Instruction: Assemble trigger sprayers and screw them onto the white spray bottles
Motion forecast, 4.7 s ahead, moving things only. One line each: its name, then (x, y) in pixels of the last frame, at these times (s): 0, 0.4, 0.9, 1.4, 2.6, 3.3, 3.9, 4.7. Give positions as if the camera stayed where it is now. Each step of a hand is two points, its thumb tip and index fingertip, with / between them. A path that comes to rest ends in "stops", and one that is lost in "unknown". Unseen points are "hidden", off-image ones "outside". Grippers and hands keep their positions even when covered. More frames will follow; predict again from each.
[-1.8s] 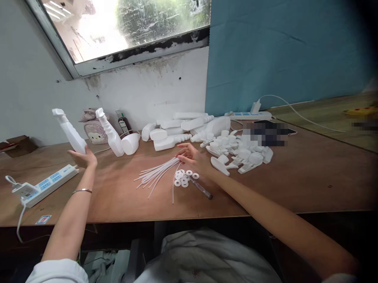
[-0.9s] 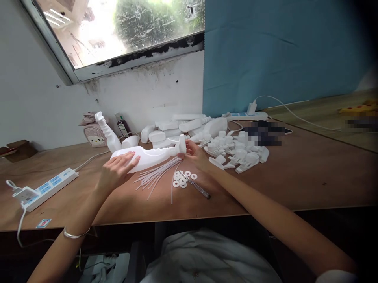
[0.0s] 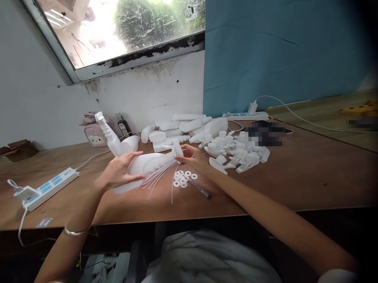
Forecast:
white spray bottle with trigger fitted: (144, 167) (142, 167) (120, 162) (85, 157) hidden (103, 142) stops
white trigger sprayer head: hidden hidden hidden hidden hidden (208, 145) (194, 152) (177, 161)
small white ring gasket: hidden hidden hidden hidden hidden hidden (177, 172) (172, 158)
left hand: (143, 175)/(142, 154) (146, 174)/(145, 153) (124, 164)/(120, 148) (95, 153)/(92, 152) unknown
right hand: (177, 158)/(176, 152) (176, 159)/(175, 153) (172, 164)/(170, 157) (172, 158)/(173, 157) (179, 153)/(179, 153) (211, 146)/(211, 142) (197, 154)/(195, 149) (176, 163)/(175, 157)

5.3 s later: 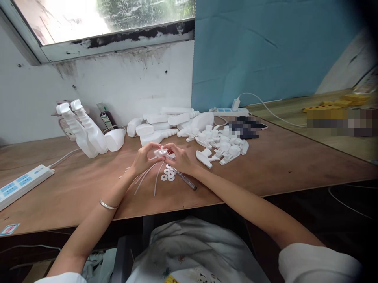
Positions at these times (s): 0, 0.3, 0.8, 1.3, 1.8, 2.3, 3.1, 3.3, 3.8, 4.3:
white trigger sprayer head: (164, 153) (162, 153) (162, 154) (162, 155) (162, 154) (162, 154) (160, 154) (170, 142) (171, 143) (174, 138)
left hand: (165, 159)/(160, 148) (164, 159)/(161, 152) (163, 158)/(161, 153) (163, 160)/(162, 154) (163, 159)/(162, 154) (164, 159)/(162, 153) (164, 159)/(160, 148) (162, 157)/(156, 150) (161, 165)/(158, 167) (157, 155)/(156, 157)
right hand: (164, 157)/(163, 150) (163, 157)/(163, 153) (164, 159)/(162, 156) (163, 161)/(162, 155) (166, 158)/(162, 154) (165, 158)/(162, 151) (166, 156)/(163, 144) (172, 148)/(173, 135) (175, 148)/(175, 136) (176, 144)/(178, 133)

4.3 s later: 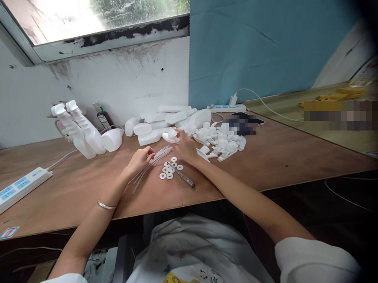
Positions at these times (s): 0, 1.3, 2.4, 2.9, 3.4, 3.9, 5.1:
white trigger sprayer head: (171, 137) (166, 143) (162, 148) (159, 152) (159, 152) (159, 152) (159, 156)
thin white dip tube: (150, 163) (120, 128) (124, 133) (131, 139) (130, 138) (130, 138) (126, 132)
left hand: (154, 154)/(154, 156) (133, 136)/(130, 138) (148, 143)/(146, 144) (155, 146)/(154, 147) (155, 146)/(153, 148) (156, 147)/(154, 149) (157, 149)/(155, 151)
right hand: (173, 142)/(175, 131) (167, 148)/(169, 137) (166, 152)/(165, 144) (165, 156)/(163, 151) (166, 154)/(163, 150) (166, 156)/(163, 151) (164, 160)/(163, 154)

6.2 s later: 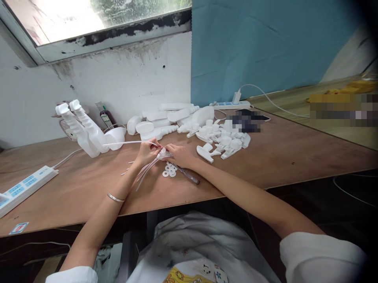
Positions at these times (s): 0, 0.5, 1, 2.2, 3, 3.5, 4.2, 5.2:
white plastic bottle body: (115, 138) (115, 138) (115, 138) (105, 132) (97, 131) (98, 129) hidden (136, 134)
white trigger sprayer head: (164, 154) (164, 155) (162, 154) (166, 147) (168, 147) (168, 147) (173, 140) (176, 137)
thin white dip tube: (132, 142) (134, 138) (139, 132) (144, 118) (145, 120) (144, 123) (148, 131) hidden
left hand: (162, 147)/(158, 150) (164, 149)/(159, 151) (148, 140)/(146, 139) (89, 140)/(90, 137) (84, 141)/(87, 141) (83, 139)/(89, 136) unknown
right hand: (163, 159)/(166, 152) (163, 160)/(166, 152) (162, 159)/(166, 153) (165, 153)/(168, 145) (168, 152)/(172, 144) (169, 152)/(170, 143) (177, 144)/(174, 133) (170, 142)/(175, 133)

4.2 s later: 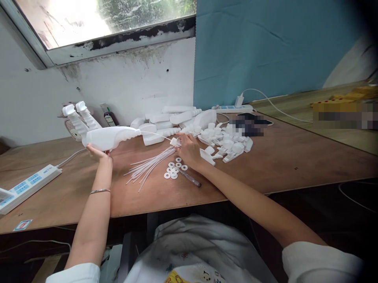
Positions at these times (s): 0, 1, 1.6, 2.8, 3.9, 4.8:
white plastic bottle body: hidden (139, 135) (144, 132) (141, 134) (143, 138) (150, 136)
white trigger sprayer head: (175, 142) (178, 139) (183, 136) (182, 137) (181, 137) (185, 134)
right hand: (179, 146)/(176, 135) (172, 145)/(178, 135) (178, 137)/(183, 132) (174, 142)/(179, 132) (174, 142)/(178, 134) (180, 137)/(185, 133)

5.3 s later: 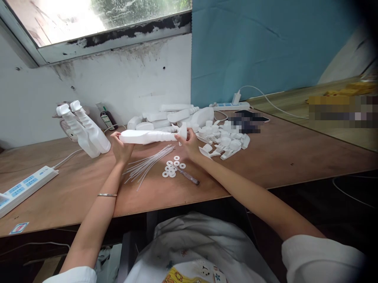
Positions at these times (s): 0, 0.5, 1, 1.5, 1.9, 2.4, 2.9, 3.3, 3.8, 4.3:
white plastic bottle body: (145, 137) (146, 134) (148, 132) (148, 135) (148, 133) (147, 135) (145, 138) (145, 139) (141, 143) (134, 145)
white trigger sprayer head: (182, 133) (184, 132) (185, 131) (186, 131) (186, 131) (185, 131) (182, 133) (182, 133) (175, 140) (166, 145)
left hand: (136, 142)/(121, 133) (140, 143)/(124, 131) (131, 137)/(125, 130) (136, 145)/(128, 130) (136, 143)/(123, 127) (136, 143)/(122, 128) (128, 135)/(126, 128) (129, 135)/(126, 130) (155, 149)/(152, 131) (154, 148)/(155, 137)
right hand: (176, 135)/(181, 133) (179, 133)/(183, 133) (179, 133)/(184, 133) (180, 132)/(184, 131) (180, 132)/(183, 132) (180, 133)/(182, 133) (178, 132)/(180, 133) (177, 133)/(180, 132) (171, 140)/(177, 138) (161, 158)/(166, 147)

